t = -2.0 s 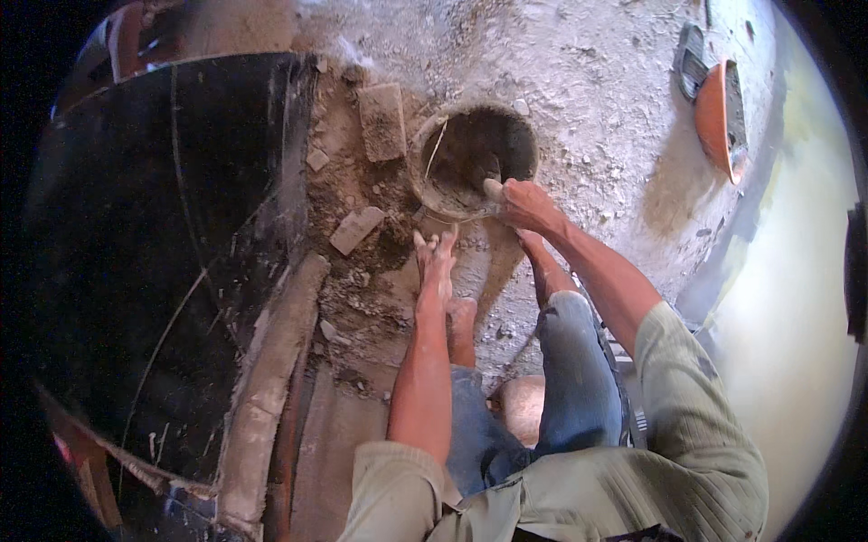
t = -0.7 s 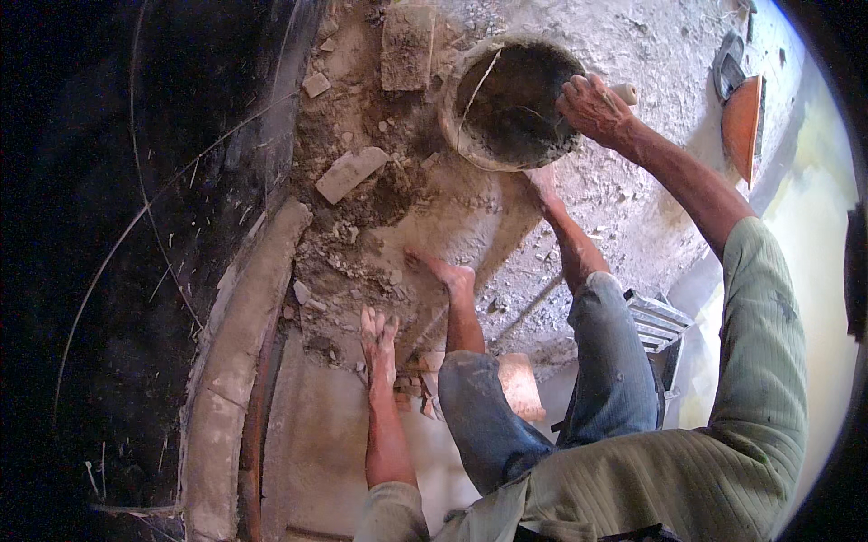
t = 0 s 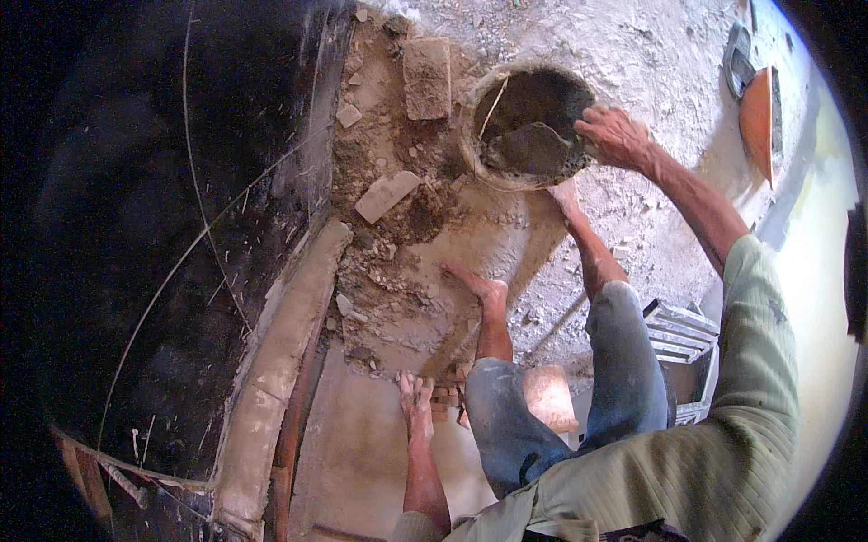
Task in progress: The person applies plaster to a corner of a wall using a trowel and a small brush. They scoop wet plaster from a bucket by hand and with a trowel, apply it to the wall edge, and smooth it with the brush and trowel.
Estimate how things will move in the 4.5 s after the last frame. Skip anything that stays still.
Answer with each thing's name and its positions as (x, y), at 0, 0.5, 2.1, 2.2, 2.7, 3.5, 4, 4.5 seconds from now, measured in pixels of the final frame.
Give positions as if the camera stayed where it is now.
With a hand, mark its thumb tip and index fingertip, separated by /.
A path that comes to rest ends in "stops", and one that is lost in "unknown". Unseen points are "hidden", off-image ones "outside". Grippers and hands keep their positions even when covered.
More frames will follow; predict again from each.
metal trowel with wooden handle: (547, 148) (597, 185) hidden hidden hidden outside outside outside
left hand: (429, 383)/(404, 371) (423, 401)/(397, 388) (482, 444)/(468, 436) (477, 434)/(467, 424) (443, 420)/(435, 409) (435, 453)/(428, 444) (450, 454)/(441, 441) (488, 429)/(481, 418)
right hand: (592, 142)/(586, 133) (642, 198)/(643, 182) unknown

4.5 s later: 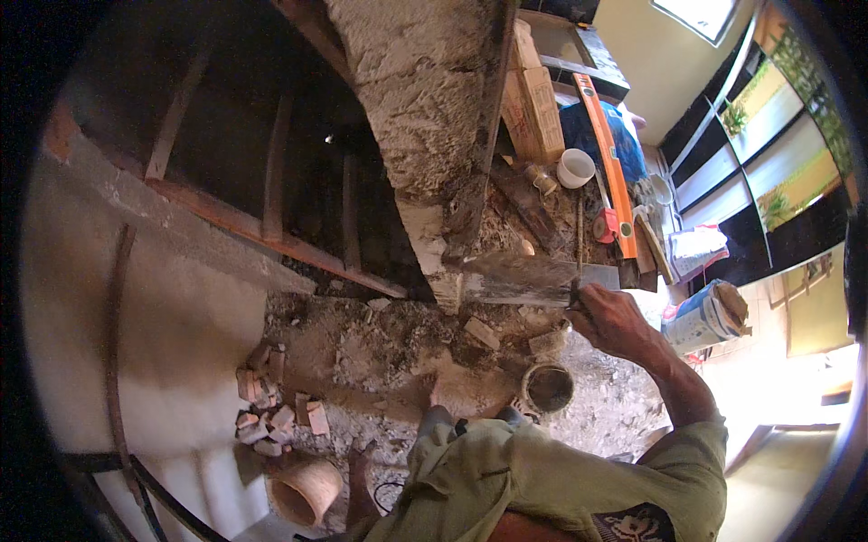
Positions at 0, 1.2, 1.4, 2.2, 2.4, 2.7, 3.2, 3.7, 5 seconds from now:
metal trowel with wooden handle: (533, 275) (533, 299) (511, 300) (543, 285) (518, 283) (532, 261) (534, 279) (501, 275) (549, 235)
left hand: (375, 440)/(358, 433) (333, 406)/(317, 395) (339, 418)/(319, 407) (379, 466)/(367, 458) (367, 439)/(353, 433) (364, 439)/(348, 435) (377, 454)/(361, 450) (374, 463)/(357, 455) (382, 442)/(362, 438)
right hand: (577, 316)/(584, 301) (563, 341)/(572, 333) (538, 339)/(544, 322) (576, 307)/(580, 297) (548, 312)/(555, 296) (571, 292)/(578, 279) (571, 308)/(581, 302) (531, 304)/(540, 296) (586, 287)/(594, 271)

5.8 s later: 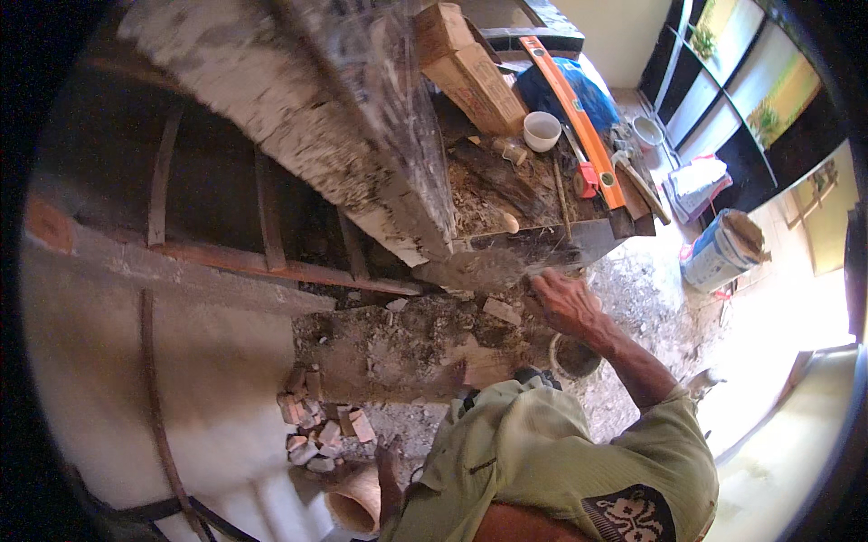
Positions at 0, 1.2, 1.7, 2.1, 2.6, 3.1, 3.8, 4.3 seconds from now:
metal trowel with wooden handle: (486, 272) (481, 207) (515, 224) (486, 245) (438, 258) (422, 242) (462, 299) (439, 285)
left hand: (401, 438)/(383, 433) (424, 431)/(408, 427) (408, 426)/(394, 422) (396, 433)/(380, 426) (358, 423)/(344, 411) (341, 413)/(329, 399) (332, 409)/(321, 392) (334, 410)/(323, 393)
right hand: (535, 299)/(539, 282) (525, 260)/(540, 243) (554, 271)/(566, 262) (504, 294)/(522, 282) (445, 308)/(469, 302) (421, 302)/(450, 294) (465, 339)/(477, 336) (437, 327)/(457, 326)

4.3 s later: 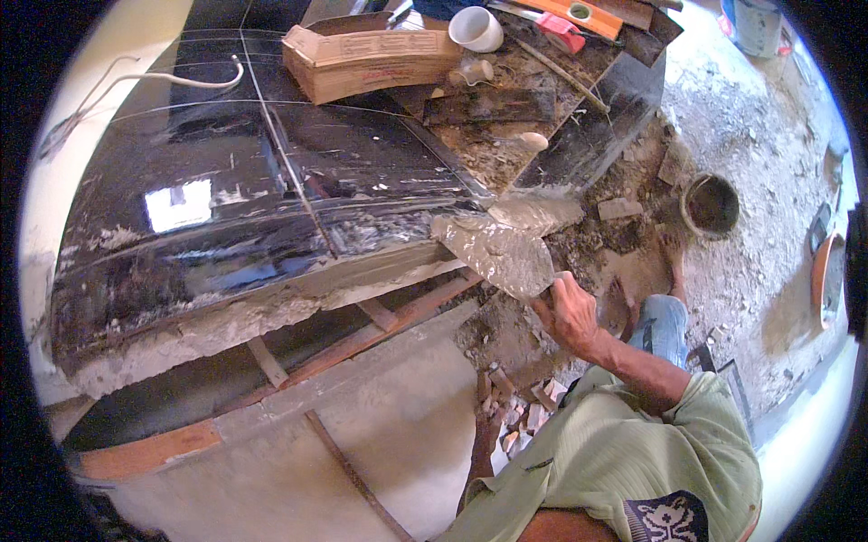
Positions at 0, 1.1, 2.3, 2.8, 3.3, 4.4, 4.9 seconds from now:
metal trowel with wooden handle: (510, 260) (560, 251) (541, 216) (507, 210) (443, 187) (553, 201) (559, 182)
left hand: (506, 413)/(493, 401) (504, 405)/(493, 391) (523, 399)/(516, 387) (546, 399)/(535, 392) (545, 395)/(537, 383) (593, 395)/(577, 394) (625, 387)/(614, 387)
right hand: (537, 301)/(554, 291) (574, 296)/(589, 281) (589, 228)/(591, 209) (575, 214)/(570, 190) (524, 215)/(510, 194) (607, 199)/(598, 180) (606, 172)/(602, 152)

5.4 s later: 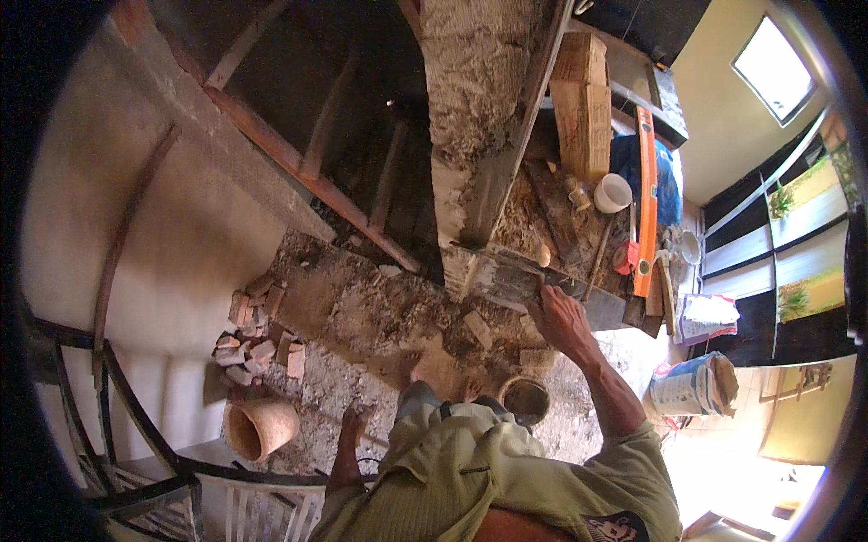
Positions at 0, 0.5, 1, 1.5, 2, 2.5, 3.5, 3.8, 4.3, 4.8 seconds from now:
metal trowel with wooden handle: (513, 274) (559, 216) (615, 227) (524, 284) (528, 315) (528, 320) (539, 411) (530, 411) (509, 343) (521, 276)
left hand: (373, 406)/(367, 399) (362, 393)/(350, 382) (339, 375)/(322, 359) (390, 292)/(325, 249) (463, 238)/(517, 171) (458, 256)/(506, 206) (478, 185)/(385, 147) (453, 178)/(363, 147) (455, 172)/(385, 136) (467, 244)/(421, 222)
right hand: (534, 308)/(545, 295) (582, 287)/(603, 279) (606, 314)/(613, 311) (512, 346)/(506, 358) (516, 368)/(515, 375) (517, 370)/(515, 379) (524, 432)/(524, 437) (518, 433)/(519, 438) (503, 372)/(505, 372) (486, 312)/(496, 310)

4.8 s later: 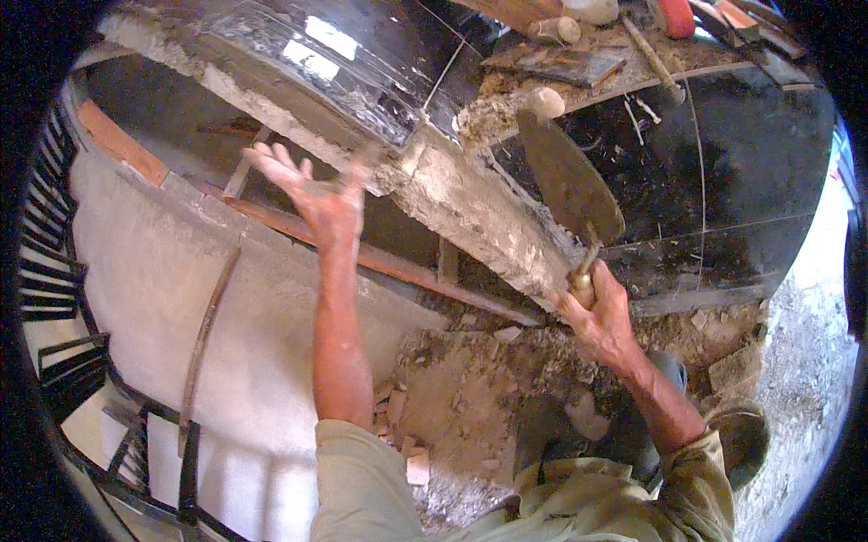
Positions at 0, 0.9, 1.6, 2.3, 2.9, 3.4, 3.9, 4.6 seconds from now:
metal trowel with wooden handle: (576, 194) (454, 33) (435, 28) (495, 126) (487, 199) (522, 189) (542, 217) (526, 227)
left hand: (357, 156)/(247, 153) (422, 160)/(325, 183) unknown
right hand: (556, 297)/(579, 285) (440, 131)/(465, 126) (436, 129)/(455, 117) (502, 217)/(521, 201) (515, 254)/(531, 241) (531, 266)/(548, 252) (555, 295)/(573, 286) (526, 316)/(544, 308)

